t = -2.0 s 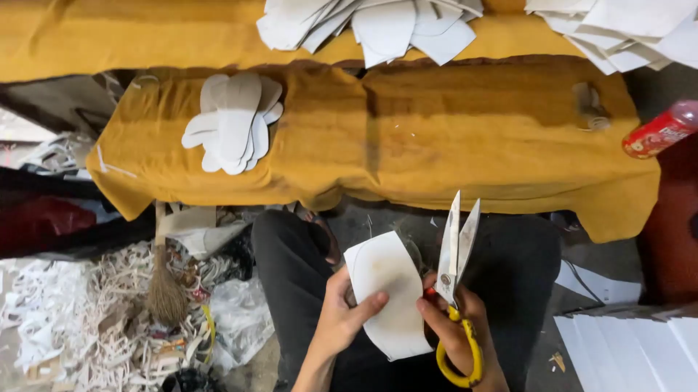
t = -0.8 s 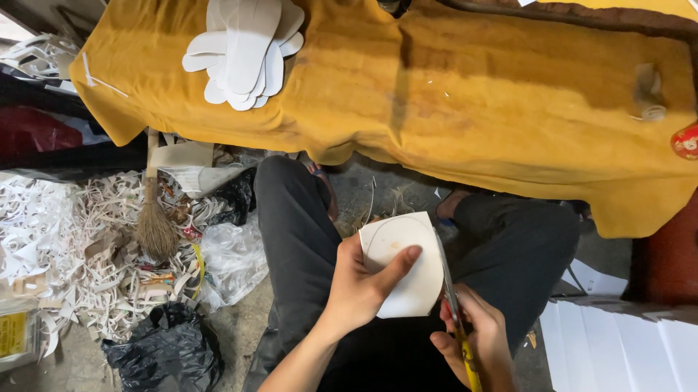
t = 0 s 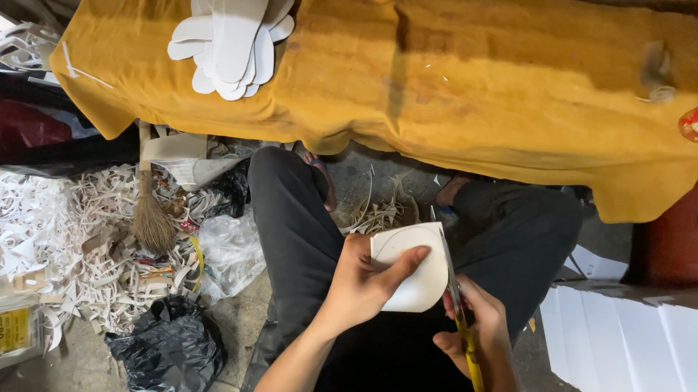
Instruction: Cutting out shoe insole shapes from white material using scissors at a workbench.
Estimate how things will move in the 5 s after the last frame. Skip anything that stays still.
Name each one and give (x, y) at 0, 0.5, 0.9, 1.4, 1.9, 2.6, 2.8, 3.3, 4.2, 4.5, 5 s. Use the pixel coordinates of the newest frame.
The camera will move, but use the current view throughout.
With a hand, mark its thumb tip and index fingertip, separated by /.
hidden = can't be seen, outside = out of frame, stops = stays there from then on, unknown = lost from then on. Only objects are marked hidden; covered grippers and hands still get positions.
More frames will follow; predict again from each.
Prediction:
scissors with yellow and red handles: (456, 303) (455, 302) (453, 300) (452, 305) (454, 309) (457, 304) (457, 305) (456, 308) (443, 287) (439, 279) (448, 286)
white insole piece: (411, 267) (412, 269) (412, 267) (402, 258) (402, 260) (412, 276) (410, 275) (397, 287) (371, 283) (392, 282) (383, 232)
left hand: (425, 251)/(396, 278) (427, 252)/(398, 280) (425, 251)/(399, 278) (415, 241)/(392, 270) (414, 243)/(390, 270) (431, 260)/(412, 278) (429, 259)/(392, 280) (423, 270)/(405, 281) (354, 339)/(368, 336) (364, 380)/(383, 372) (417, 233)/(416, 235)
right hand: (436, 332)/(444, 309) (447, 339)/(435, 297) (441, 337)/(440, 311) (436, 343)/(435, 307) (433, 341)/(441, 316) (443, 346)/(438, 303) (440, 343)/(444, 309) (436, 345)/(447, 310) (420, 320)/(434, 316) (417, 315)/(425, 290) (426, 317)/(425, 293)

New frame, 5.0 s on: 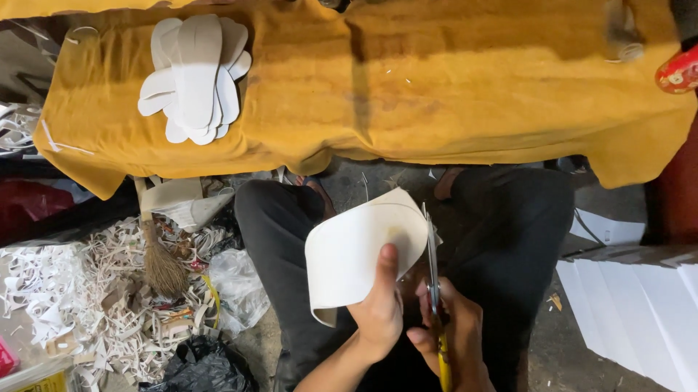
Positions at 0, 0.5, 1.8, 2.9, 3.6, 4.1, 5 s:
scissors with yellow and red handles: (434, 294) (434, 297) (445, 301) (451, 302) stops
white insole piece: (358, 253) (345, 269) (338, 256) (342, 237) (364, 232) (365, 225) (364, 216)
left hand: (390, 248)/(393, 248) (400, 253)/(413, 285) (409, 259)/(415, 285) (400, 263)/(387, 246) (406, 258)/(397, 255) (400, 252)/(397, 259) (396, 249)/(382, 279)
right hand: (413, 331)/(416, 302) (421, 338)/(412, 304) (428, 341)/(424, 296) (426, 339)/(440, 304) (436, 340)/(443, 302) (437, 341)/(443, 305) (432, 343)/(447, 312)

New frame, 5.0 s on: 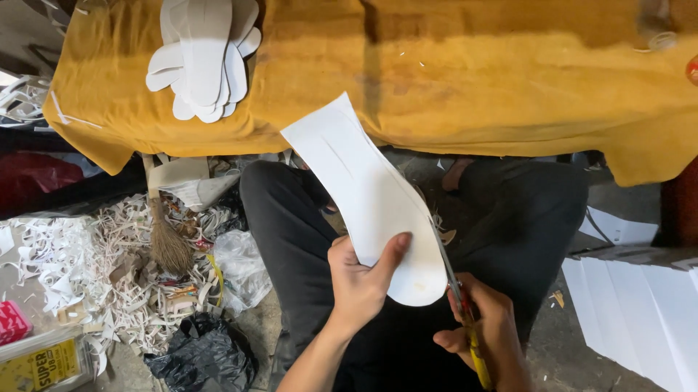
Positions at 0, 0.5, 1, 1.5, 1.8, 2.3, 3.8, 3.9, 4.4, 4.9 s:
scissors with yellow and red handles: (458, 297) (455, 297) (453, 298) (454, 299) (452, 298) (451, 298) (456, 296) (455, 296) (454, 293) (445, 291)
white insole piece: (372, 201) (380, 214) (380, 208) (381, 210) (385, 218) (391, 224) (413, 245) (414, 241) (418, 262) (408, 264)
left hand: (403, 237)/(387, 267) (397, 238)/(379, 266) (404, 237)/(400, 252) (395, 233)/(399, 235) (403, 236)/(399, 257) (405, 242)/(409, 249) (418, 255)/(422, 265) (417, 248)/(420, 255) (431, 231)/(404, 265) (417, 226)/(399, 254)
right hand: (434, 334)/(451, 304) (429, 332)/(444, 304) (432, 334)/(439, 295) (430, 332)/(446, 306) (432, 340)/(446, 310) (431, 338)/(448, 320) (428, 329)/(435, 306) (429, 331)/(439, 310) (441, 303)/(443, 310) (418, 332)/(435, 309)

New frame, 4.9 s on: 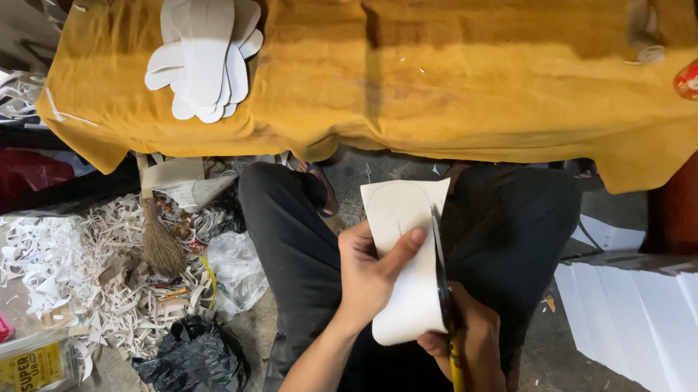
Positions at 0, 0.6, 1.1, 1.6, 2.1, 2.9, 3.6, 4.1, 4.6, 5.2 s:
scissors with yellow and red handles: (444, 294) (437, 293) (446, 286) (444, 293) (452, 294) (463, 291) (477, 294) (465, 285) (447, 287) (456, 292)
white insole piece: (409, 267) (364, 273) (408, 293) (405, 296) (398, 294) (377, 301) (363, 313) (345, 293) (348, 247) (362, 235)
left hand: (418, 229)/(400, 256) (412, 220)/(413, 228) (422, 242)/(404, 267) (412, 237)/(396, 267) (420, 254)/(393, 279) (424, 271)/(366, 275) (428, 283)/(403, 294) (396, 289)/(397, 251) (426, 248)/(430, 269) (420, 247)/(421, 253)
right hand: (418, 335)/(433, 312) (424, 320)/(416, 303) (437, 294)/(433, 303) (443, 300)/(426, 302) (429, 340)/(438, 295) (437, 341)/(454, 293) (444, 336)/(470, 286) (437, 325)/(451, 287) (418, 330)/(432, 285) (427, 330)/(446, 297)

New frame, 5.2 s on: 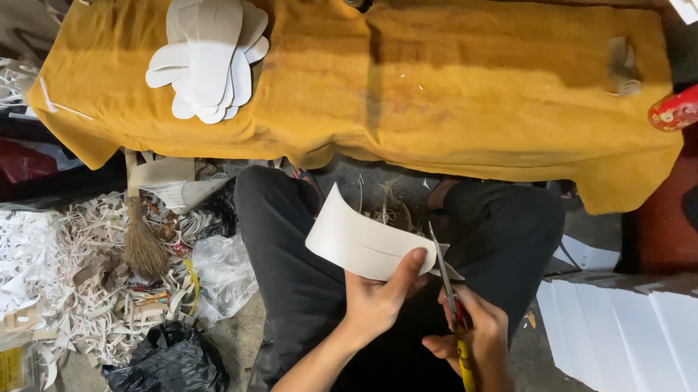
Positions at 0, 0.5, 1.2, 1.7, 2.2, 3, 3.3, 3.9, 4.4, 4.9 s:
scissors with yellow and red handles: (450, 299) (460, 293) (466, 281) (416, 241) (409, 245) hidden hidden (441, 296) (458, 291) (450, 314)
white insole piece: (363, 240) (364, 230) (358, 221) (366, 202) (323, 158) (199, 55) stops
white sheet with traced insole outline: hidden hidden hidden hidden hidden outside outside outside (408, 291) (377, 308)
left hand: (420, 253)/(421, 259) (431, 260)/(431, 271) (408, 250)/(403, 264) (389, 247)/(396, 221) (313, 164)/(296, 139) outside outside (393, 58)/(380, 7) (403, 295)/(404, 266) (379, 287)/(378, 264)
right hand: (422, 335)/(440, 305) (428, 337)/(447, 296) (440, 298)/(445, 284) (395, 253)/(400, 272) (394, 250)/(392, 257) unknown

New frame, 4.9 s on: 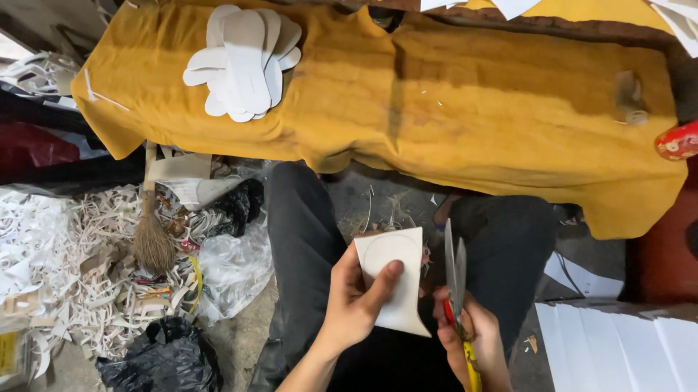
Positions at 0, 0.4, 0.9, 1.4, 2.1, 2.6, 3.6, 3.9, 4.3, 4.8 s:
scissors with yellow and red handles: (456, 305) (442, 303) (438, 305) (442, 308) (445, 312) (450, 316) (458, 319) (460, 311) (464, 309) (466, 306)
left hand: (396, 263)/(395, 244) (402, 259)/(399, 253) (401, 254)/(396, 253) (406, 251)/(391, 270) (417, 252)/(390, 286) (420, 259)/(411, 286) (427, 271)/(381, 280) (433, 274)/(383, 272) (434, 272)/(392, 267) (436, 259)/(416, 265)
right hand: (441, 317)/(434, 299) (431, 339)/(422, 294) (429, 331)/(419, 304) (433, 337)/(424, 304) (429, 346)/(434, 322) (436, 351)/(436, 314) (442, 352)/(444, 320) (442, 353)/(443, 308) (440, 344)/(450, 306) (438, 341)/(453, 301)

